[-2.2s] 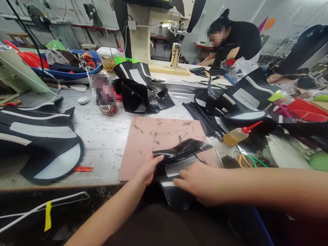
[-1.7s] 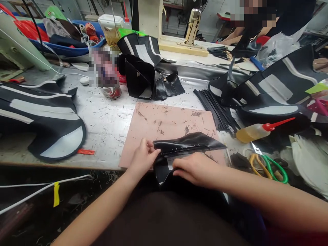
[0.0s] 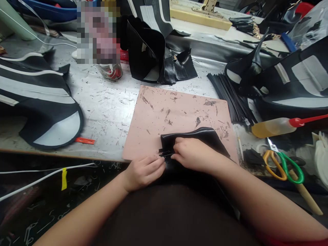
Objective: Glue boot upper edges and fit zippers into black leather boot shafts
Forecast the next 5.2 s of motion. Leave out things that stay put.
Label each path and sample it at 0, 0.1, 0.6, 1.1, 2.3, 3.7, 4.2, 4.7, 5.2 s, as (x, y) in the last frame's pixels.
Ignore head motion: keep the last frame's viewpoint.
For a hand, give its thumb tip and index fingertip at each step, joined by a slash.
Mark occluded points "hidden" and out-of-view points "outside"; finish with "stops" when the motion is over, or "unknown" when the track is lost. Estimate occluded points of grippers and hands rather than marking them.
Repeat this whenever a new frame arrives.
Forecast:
black leather boot upper with gold buckle: (197, 152) (197, 151) (195, 151) (195, 153) (195, 152) (200, 150) (203, 150) (203, 148) (202, 147)
left hand: (159, 167)/(166, 170) (160, 166)/(166, 169) (161, 164)/(164, 167) (176, 177)/(175, 156) (175, 161)/(181, 157) (194, 163)/(200, 156) (198, 164)/(199, 157) (199, 166)/(203, 158) (197, 164)/(201, 157)
right hand: (172, 155)/(179, 157) (172, 154)/(179, 157) (175, 155)/(184, 154) (183, 148)/(187, 150) (192, 148)/(195, 151) (204, 149)/(209, 152) (224, 151)/(230, 154) (220, 151)/(225, 153) (220, 148)/(228, 151)

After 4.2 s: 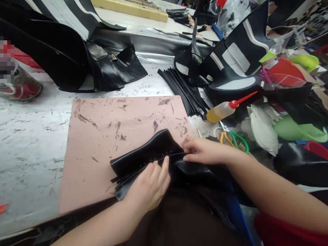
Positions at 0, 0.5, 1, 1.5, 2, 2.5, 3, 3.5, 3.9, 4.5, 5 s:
black leather boot upper with gold buckle: (167, 163) (168, 158) (167, 157) (170, 157) (167, 167) (163, 164) (163, 162) (163, 164) (163, 163) stops
white marking pen: (199, 133) (199, 133) (199, 133) (199, 131) (265, 163) (168, 176) (163, 176) (163, 175) (162, 176) (165, 171) (166, 172)
left hand: (164, 182)/(165, 170) (168, 181)/(169, 170) (165, 178)/(168, 169) (166, 181)/(168, 169) (140, 197)/(147, 182) (142, 196)/(146, 180) (143, 197)/(147, 180) stops
right hand: (185, 158)/(191, 158) (183, 156)/(188, 156) (184, 152)/(191, 153) (198, 129)/(199, 124) (269, 149)/(246, 152) (155, 176)/(155, 178) (150, 177)/(150, 179) (150, 177)/(152, 181) (150, 177)/(153, 182) (154, 172)/(155, 178) (154, 172)/(156, 179)

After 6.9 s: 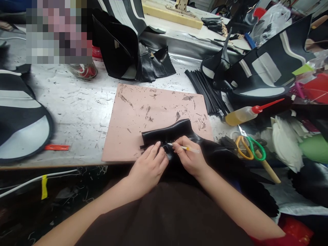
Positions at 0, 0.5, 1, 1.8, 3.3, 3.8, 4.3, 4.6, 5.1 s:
black leather boot upper with gold buckle: (182, 141) (182, 141) (181, 141) (183, 147) hidden (166, 150) (176, 164) (187, 177) (179, 166)
white marking pen: (183, 147) (184, 147) (181, 150) (253, 138) hidden hidden hidden hidden hidden
thin black leather strap: hidden hidden hidden hidden (208, 90) (206, 94) (200, 93) (188, 92) (206, 134)
right hand: (175, 144)/(175, 149) (175, 143)/(175, 150) (173, 146)/(171, 151) (219, 131)/(216, 140) (212, 101)/(211, 100) (211, 106)/(211, 104) unknown

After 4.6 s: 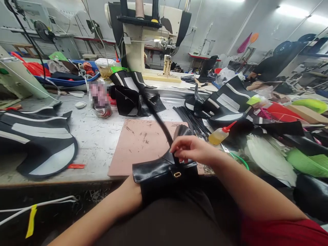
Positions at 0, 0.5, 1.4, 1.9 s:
black leather boot upper with gold buckle: (165, 172) (165, 172) (165, 168) (158, 164)
thin black leather strap: (160, 123) (175, 144) (170, 143) (166, 141)
left hand: (162, 181)/(172, 170) (158, 191)/(166, 176) (152, 192)/(162, 176) (152, 194)/(163, 173)
right hand: (174, 155)/(172, 150) (179, 161)/(177, 158) (173, 163)/(170, 163) (173, 175)/(166, 165)

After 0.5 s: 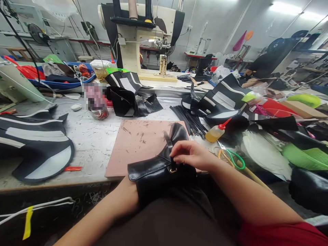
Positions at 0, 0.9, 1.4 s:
black leather boot upper with gold buckle: (161, 171) (160, 167) (153, 164)
thin black leather strap: (169, 143) (165, 142) (161, 141)
left hand: (154, 190)/(162, 175) (148, 191)/(158, 175) (148, 193)/(158, 172)
right hand: (174, 160)/(172, 157) (168, 162)/(165, 162) (168, 174)/(161, 164)

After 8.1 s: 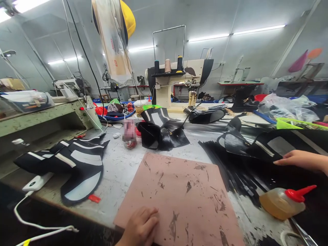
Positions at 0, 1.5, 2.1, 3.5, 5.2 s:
black zipper: hidden hidden (213, 186) (165, 173) (164, 174)
black zipper: hidden hidden (239, 211) outside (167, 185)
stack of black boot uppers with white lining: (279, 145) (308, 142) (307, 152) stops
left hand: (153, 221)/(160, 221) (297, 167)/(288, 159) (236, 202)/(233, 198) (163, 178)/(154, 173) (173, 200)/(172, 191)
right hand: (270, 164)/(283, 167) outside (253, 223)/(250, 219) outside outside/(327, 207)

